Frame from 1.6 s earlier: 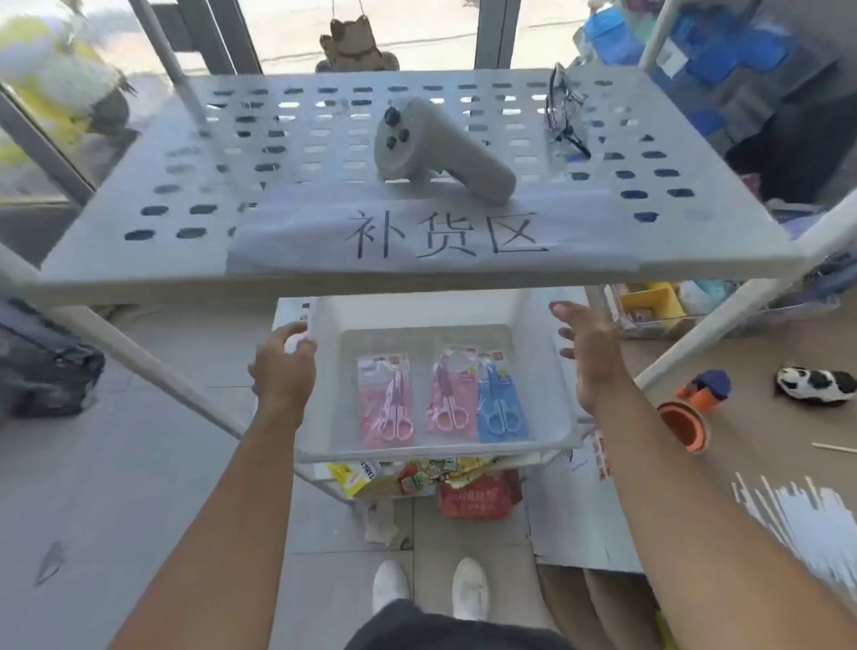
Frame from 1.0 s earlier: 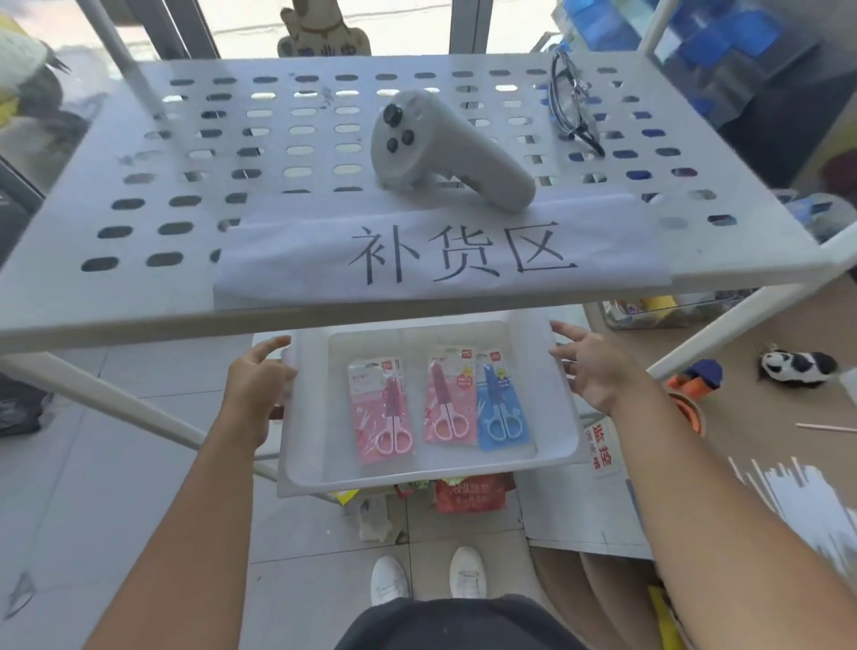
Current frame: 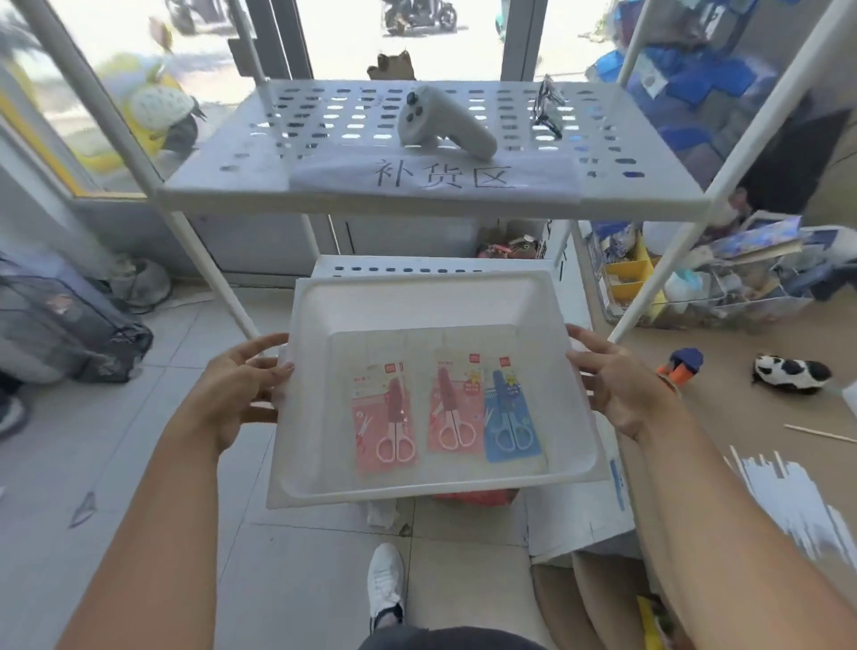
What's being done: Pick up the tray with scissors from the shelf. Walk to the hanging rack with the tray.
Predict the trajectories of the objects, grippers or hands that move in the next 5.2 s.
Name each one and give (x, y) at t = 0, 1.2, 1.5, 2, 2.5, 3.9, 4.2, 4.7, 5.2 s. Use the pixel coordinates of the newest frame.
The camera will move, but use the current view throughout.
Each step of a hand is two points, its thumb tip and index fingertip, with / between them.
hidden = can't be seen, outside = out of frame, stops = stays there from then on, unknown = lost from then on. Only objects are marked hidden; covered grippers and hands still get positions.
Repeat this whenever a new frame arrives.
white plastic tray: (434, 386) outside hidden hidden hidden hidden hidden hidden hidden
pink scissors pack with white top: (383, 417) outside hidden hidden hidden hidden hidden hidden hidden
pink scissors pack with yellow cartoon: (455, 402) outside hidden hidden hidden hidden hidden hidden hidden
blue scissors pack: (509, 409) outside hidden hidden hidden hidden hidden hidden hidden
right hand: (568, 351)/(554, 329) outside outside unknown

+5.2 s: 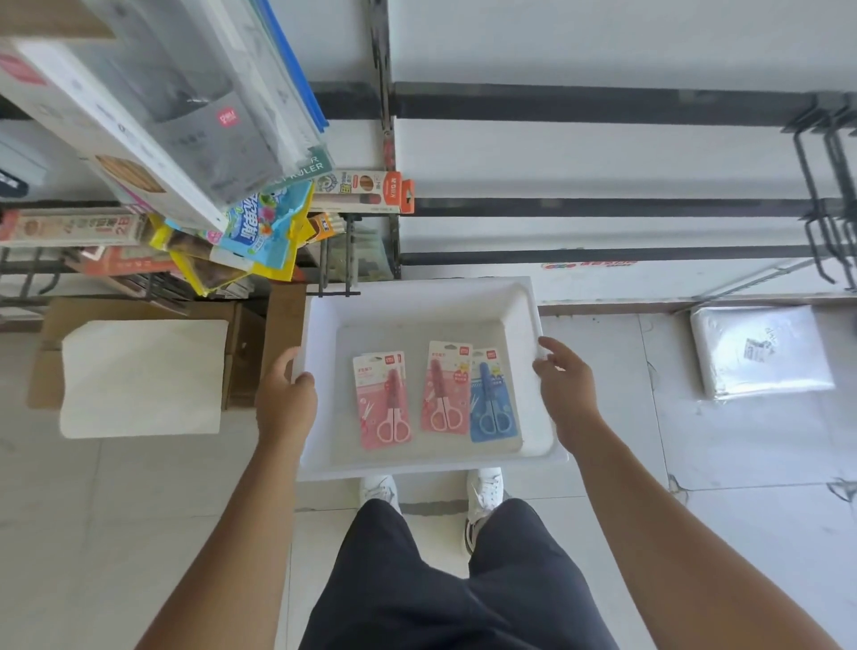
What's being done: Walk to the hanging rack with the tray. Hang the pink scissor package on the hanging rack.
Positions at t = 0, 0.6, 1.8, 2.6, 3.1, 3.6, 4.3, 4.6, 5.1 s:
pink scissors pack with white top: (383, 399) (384, 396) (378, 369) (382, 217) hidden hidden hidden hidden hidden
pink scissors pack with yellow cartoon: (447, 387) (444, 384) (448, 359) (577, 219) hidden hidden hidden hidden hidden
left hand: (302, 374)/(296, 347) (398, 372)/(362, 362) (375, 360)/(348, 308) (356, 208)/(356, 147) unknown
right hand: (544, 365)/(539, 339) (456, 387)/(450, 368) (444, 363)/(450, 355) (588, 248)/(578, 223) unknown

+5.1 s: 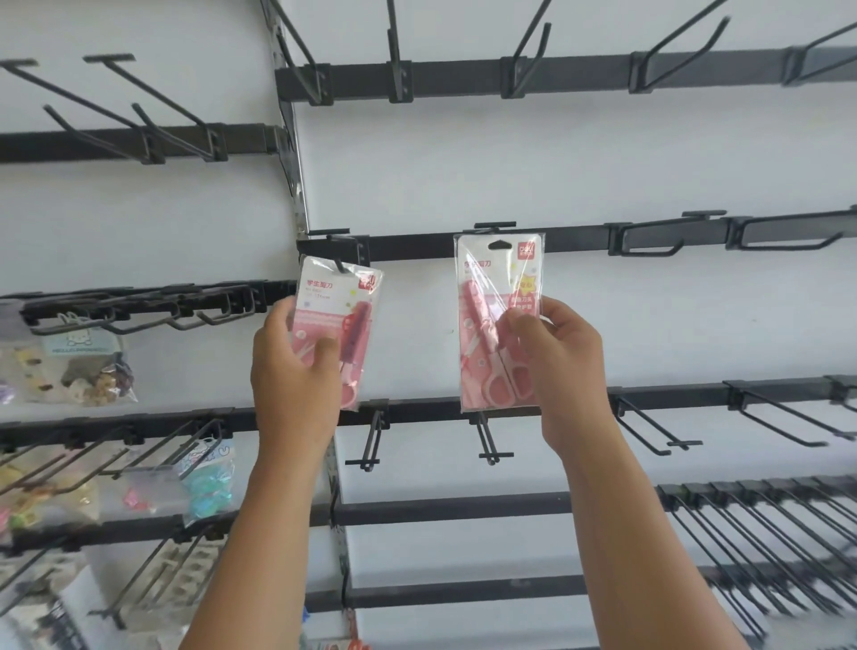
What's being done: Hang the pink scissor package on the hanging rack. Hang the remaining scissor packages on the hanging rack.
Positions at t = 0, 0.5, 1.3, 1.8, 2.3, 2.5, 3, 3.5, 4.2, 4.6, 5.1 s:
left hand: (322, 331)/(307, 295) (321, 352)/(309, 318) (360, 489)/(345, 460) (336, 640)/(326, 616) outside outside outside outside outside outside outside
right hand: (515, 323)/(502, 316) (503, 326)/(496, 327) (463, 479)/(465, 438) (402, 634)/(405, 593) outside outside outside outside outside outside outside

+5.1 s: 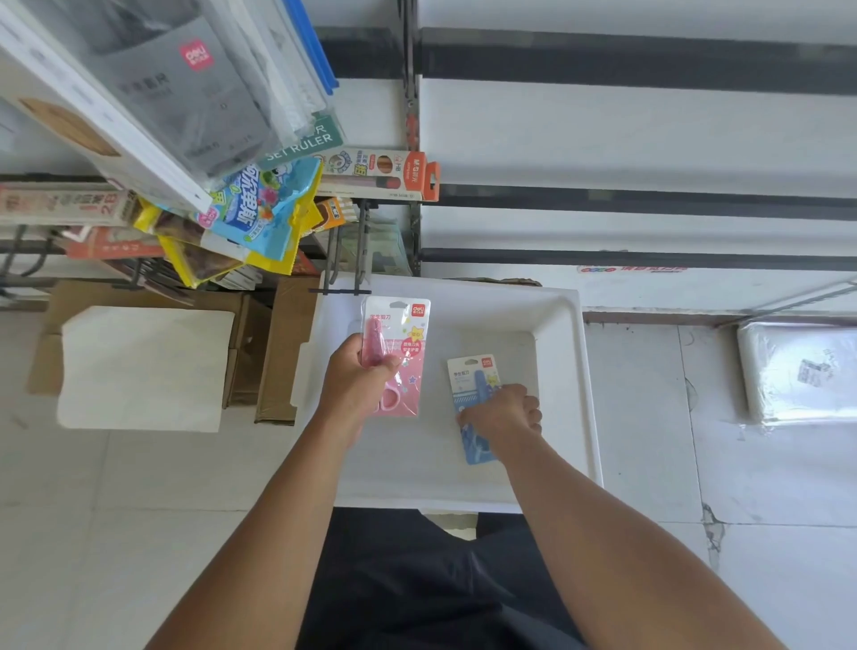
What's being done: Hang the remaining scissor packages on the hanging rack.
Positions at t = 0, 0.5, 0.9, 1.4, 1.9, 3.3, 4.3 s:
pink scissors pack with yellow cartoon: (394, 357) (389, 368) (448, 364) hidden hidden hidden hidden
blue scissors pack: (478, 407) (500, 365) (609, 337) hidden hidden hidden hidden
left hand: (394, 354)/(386, 342) (399, 365)/(390, 354) (454, 356)/(457, 326) unknown
right hand: (458, 417)/(502, 399) (490, 365)/(504, 355) (583, 347)/(598, 325) unknown

